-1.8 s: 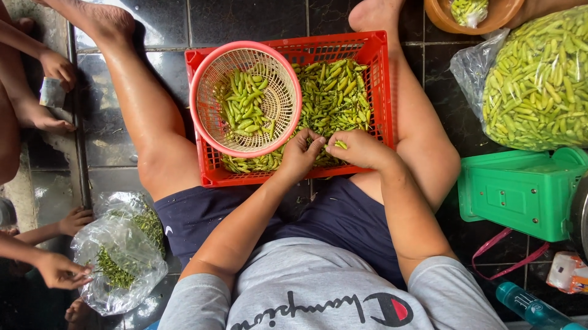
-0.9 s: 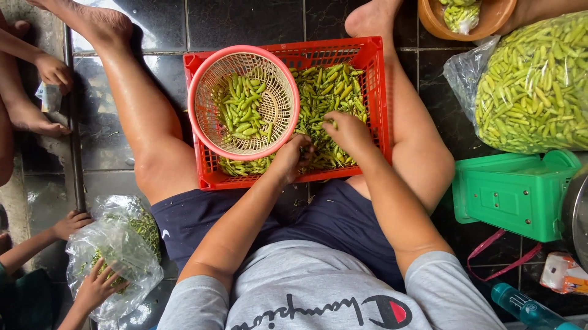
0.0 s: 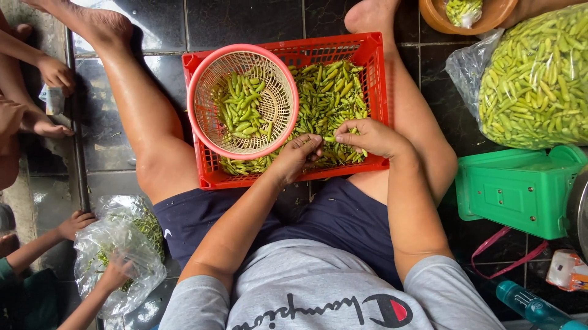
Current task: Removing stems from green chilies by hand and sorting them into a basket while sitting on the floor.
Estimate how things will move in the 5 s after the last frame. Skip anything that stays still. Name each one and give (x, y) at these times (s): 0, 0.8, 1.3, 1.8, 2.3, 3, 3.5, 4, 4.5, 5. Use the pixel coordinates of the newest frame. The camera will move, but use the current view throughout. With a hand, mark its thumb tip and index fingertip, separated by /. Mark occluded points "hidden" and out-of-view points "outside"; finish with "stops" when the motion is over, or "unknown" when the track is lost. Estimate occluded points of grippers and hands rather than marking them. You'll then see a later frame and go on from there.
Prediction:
small handful of green chilies: hidden hidden hidden hidden (328, 138) (320, 140) (322, 138) (324, 136) (323, 137) (342, 124)
left hand: (321, 137)/(322, 143) (313, 139)/(314, 145) (312, 131)/(313, 145) (312, 139)/(313, 144) (318, 137)/(318, 138) (317, 137)/(315, 138) (310, 143)/(314, 142) (315, 140)/(322, 143) (323, 143)/(326, 146) (316, 139)/(322, 143)
right hand: (340, 139)/(338, 141) (329, 128)/(327, 129) (287, 90)/(282, 65) (328, 135)/(328, 130) (328, 143)/(327, 140) (321, 142)/(322, 138) (324, 124)/(326, 126) (325, 135)/(322, 130) (324, 134)/(321, 133) (343, 113)/(339, 113)

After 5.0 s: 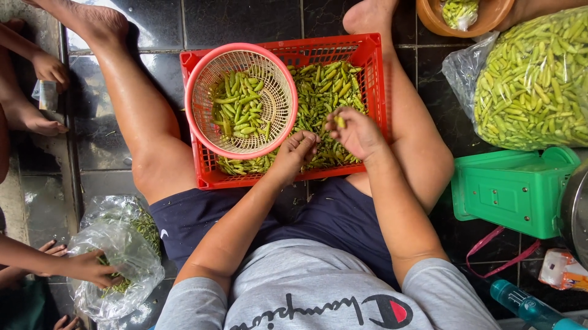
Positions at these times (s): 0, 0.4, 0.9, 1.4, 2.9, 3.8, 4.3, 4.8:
small handful of green chilies: (339, 121) (337, 124) (334, 127) (331, 131) (320, 137) (321, 151) (298, 122) hidden
bunch of plucked chili stems: hidden (302, 154) hidden hidden hidden (289, 153) (267, 180) hidden
left hand: (312, 137)/(318, 141) (307, 142)/(314, 140) (308, 141)/(316, 138) (323, 145)/(329, 148) (281, 150)/(293, 162) (305, 149)/(304, 153) (273, 169)/(279, 170) (216, 145)/(214, 165)
right hand: (339, 110)/(336, 111) (325, 128)/(320, 127) (337, 117)/(333, 120) (335, 115)/(330, 121) (315, 139)/(317, 135) (314, 154)/(313, 148) (288, 108)/(289, 102) (312, 106)/(318, 89)

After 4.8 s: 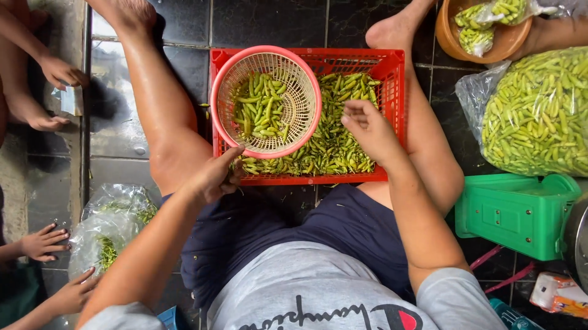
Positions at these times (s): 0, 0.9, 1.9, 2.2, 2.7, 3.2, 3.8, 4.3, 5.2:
round pink-rimmed colander basket: (266, 102) (260, 88) (259, 91) (277, 101) (268, 117) (273, 112) stops
small handful of green chilies: hidden hidden hidden hidden hidden hidden (378, 138) (356, 135) (351, 151)
left hand: (241, 146)/(236, 165) (225, 133)/(226, 146) (227, 138)/(228, 153) (252, 136)/(255, 156) (246, 146)/(232, 164) (322, 143)/(325, 150) (339, 146)/(341, 156) (337, 146)/(336, 152) (341, 157)/(342, 162)
right hand: (341, 119)/(347, 103) (283, 152)/(287, 128) (315, 137)/(322, 121) (349, 150)/(352, 128) (361, 132)/(358, 119) (365, 127)/(363, 119) (373, 118)/(370, 117) (348, 135)/(350, 132) (350, 136)/(347, 133)

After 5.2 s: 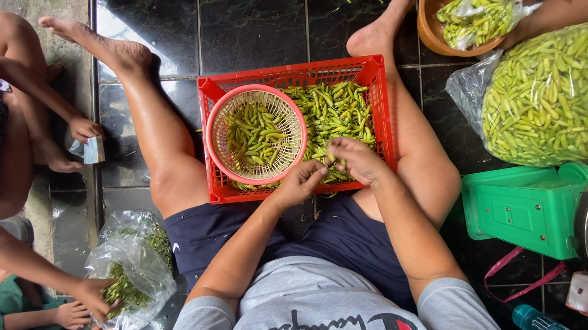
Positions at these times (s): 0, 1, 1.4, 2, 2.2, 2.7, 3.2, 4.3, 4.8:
small handful of green chilies: (334, 163) (325, 157) (324, 153) (327, 158) (325, 162) (354, 142) (328, 158) hidden (349, 144)
bunch of plucked chili stems: hidden hidden hidden hidden hidden (310, 164) hidden (300, 175) (308, 173)
left hand: (323, 171)/(326, 175) (317, 157)/(319, 160) (316, 158)/(316, 168) (319, 163)/(320, 175) (319, 163)/(321, 174) (313, 166)/(319, 167) (322, 160)/(318, 167) (303, 160)/(310, 165) (311, 157)/(319, 161)
right hand: (332, 148)/(329, 145) (326, 163)/(325, 161) (322, 162)/(324, 160) (325, 157)/(326, 159) (321, 163)/(323, 161) (347, 140)/(344, 134) (328, 159)/(326, 152) (332, 138)/(333, 134) (338, 147)/(340, 144)

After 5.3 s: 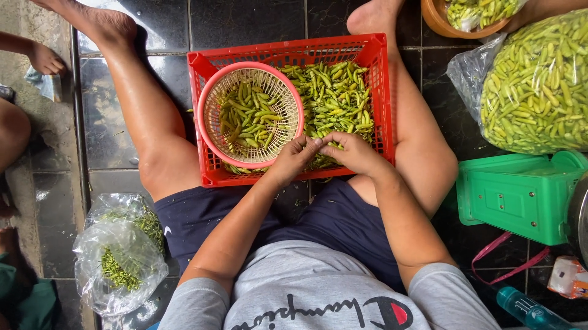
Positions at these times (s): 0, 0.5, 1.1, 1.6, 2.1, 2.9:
small handful of green chilies: (332, 144) (330, 148) (342, 128) hidden hidden hidden
right hand: (324, 150)/(322, 148) (318, 157)/(323, 146) (333, 113)/(331, 109) (323, 127)/(320, 117) (326, 132)/(332, 126) (317, 136)/(317, 131)

